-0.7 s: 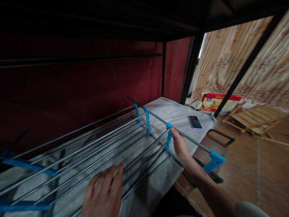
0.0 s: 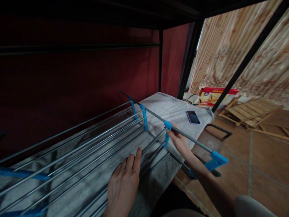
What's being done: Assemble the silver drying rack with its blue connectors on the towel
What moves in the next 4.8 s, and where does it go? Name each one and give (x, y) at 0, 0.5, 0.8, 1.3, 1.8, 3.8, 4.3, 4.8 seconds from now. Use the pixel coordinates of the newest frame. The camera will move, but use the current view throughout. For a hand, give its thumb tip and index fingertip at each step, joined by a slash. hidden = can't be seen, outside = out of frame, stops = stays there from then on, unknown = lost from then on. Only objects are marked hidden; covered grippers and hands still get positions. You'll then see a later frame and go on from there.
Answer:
silver drying rack with blue connectors: (102, 145) (102, 146) (101, 146) (101, 147) (102, 148) (104, 165) stops
silver metal rod: (129, 164) (129, 166) (128, 166) (128, 167) (126, 167) (106, 208) stops
silver metal rod: hidden hidden hidden hidden hidden outside outside (137, 196)
left hand: (132, 164)/(139, 150) (134, 165)/(141, 151) (133, 165)/(141, 151) (135, 164)/(141, 152) (126, 178)/(126, 165) (117, 197)/(109, 200) (122, 194)/(113, 196) (137, 208)/(130, 213)

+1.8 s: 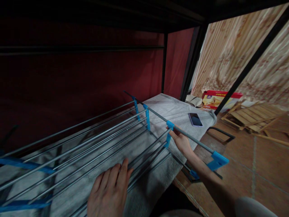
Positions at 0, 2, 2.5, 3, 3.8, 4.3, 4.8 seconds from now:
silver drying rack with blue connectors: (106, 145) (107, 161) stops
silver metal rod: (130, 163) (109, 201) (109, 201) (109, 201) (109, 201) (109, 201) (104, 201)
silver metal rod: hidden (109, 216) (107, 216) (138, 193) (122, 199) (119, 200) (116, 203)
left hand: (129, 174)/(129, 161) (120, 191)/(112, 194) (125, 189)/(116, 191) (138, 204)/(132, 208) (130, 207)/(131, 204) (129, 209)/(129, 202) (123, 186)/(129, 172)

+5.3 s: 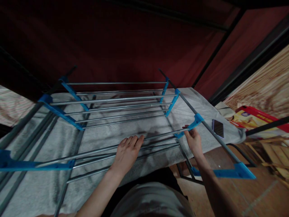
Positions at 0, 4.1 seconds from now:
silver metal rod: (124, 144) (127, 137)
left hand: (136, 145)/(143, 137) (48, 142)/(53, 151)
right hand: (185, 130)/(185, 127) (185, 119)/(184, 121)

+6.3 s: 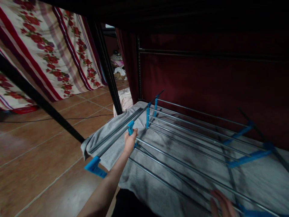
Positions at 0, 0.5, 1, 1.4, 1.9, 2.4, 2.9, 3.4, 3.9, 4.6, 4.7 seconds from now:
silver metal rod: (178, 175) (180, 175) (178, 171) (180, 170) (180, 167) (182, 172) (178, 173) (177, 172) (177, 172) stops
left hand: (137, 129)/(135, 136) (132, 152)/(128, 147) (156, 168)/(162, 164) (156, 167)/(163, 162) (156, 173)/(159, 171) (149, 165)/(150, 164) (135, 151)/(135, 144) stops

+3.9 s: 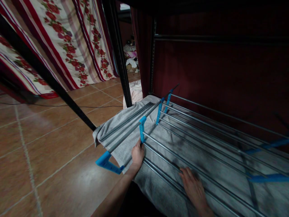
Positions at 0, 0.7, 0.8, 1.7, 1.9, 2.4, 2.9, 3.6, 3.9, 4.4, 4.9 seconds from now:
silver drying rack with blue connectors: (196, 146) (197, 146) (197, 147) (196, 146) (196, 146) (197, 146) (197, 147) (192, 142) stops
silver metal rod: (188, 176) (189, 177) (189, 178) (190, 178) (190, 178) (190, 178) (190, 178) (182, 169) stops
left hand: (142, 145)/(142, 138) (142, 147)/(143, 140) (142, 146)/(143, 140) (142, 147)/(142, 141) (142, 146)/(142, 141) (143, 146)/(143, 141) (143, 146)/(142, 142) (144, 144)/(142, 143) stops
right hand: (181, 176)/(180, 171) (182, 176)/(180, 172) (182, 177)/(180, 172) (182, 177)/(181, 172) (182, 176)/(181, 172) (182, 176)/(180, 172) (183, 176)/(180, 172) (195, 183)/(194, 181) stops

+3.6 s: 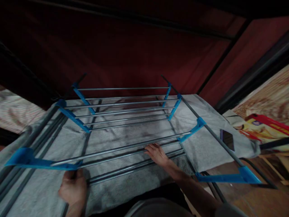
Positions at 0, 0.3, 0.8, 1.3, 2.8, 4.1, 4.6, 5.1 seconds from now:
silver metal rod: (133, 153) (132, 153) (132, 152) (132, 153) (141, 153) (132, 152) stops
left hand: (80, 170)/(79, 171) (79, 169)/(78, 171) (79, 168)/(79, 173) (78, 168)/(78, 174) (109, 181)/(110, 174) unknown
right hand: (145, 153)/(145, 152) (145, 153)/(144, 152) (144, 153)/(145, 153) (144, 152)/(145, 152) (144, 173)/(143, 166) (182, 145)/(182, 142) (181, 144)/(179, 141) (180, 146)/(182, 141)

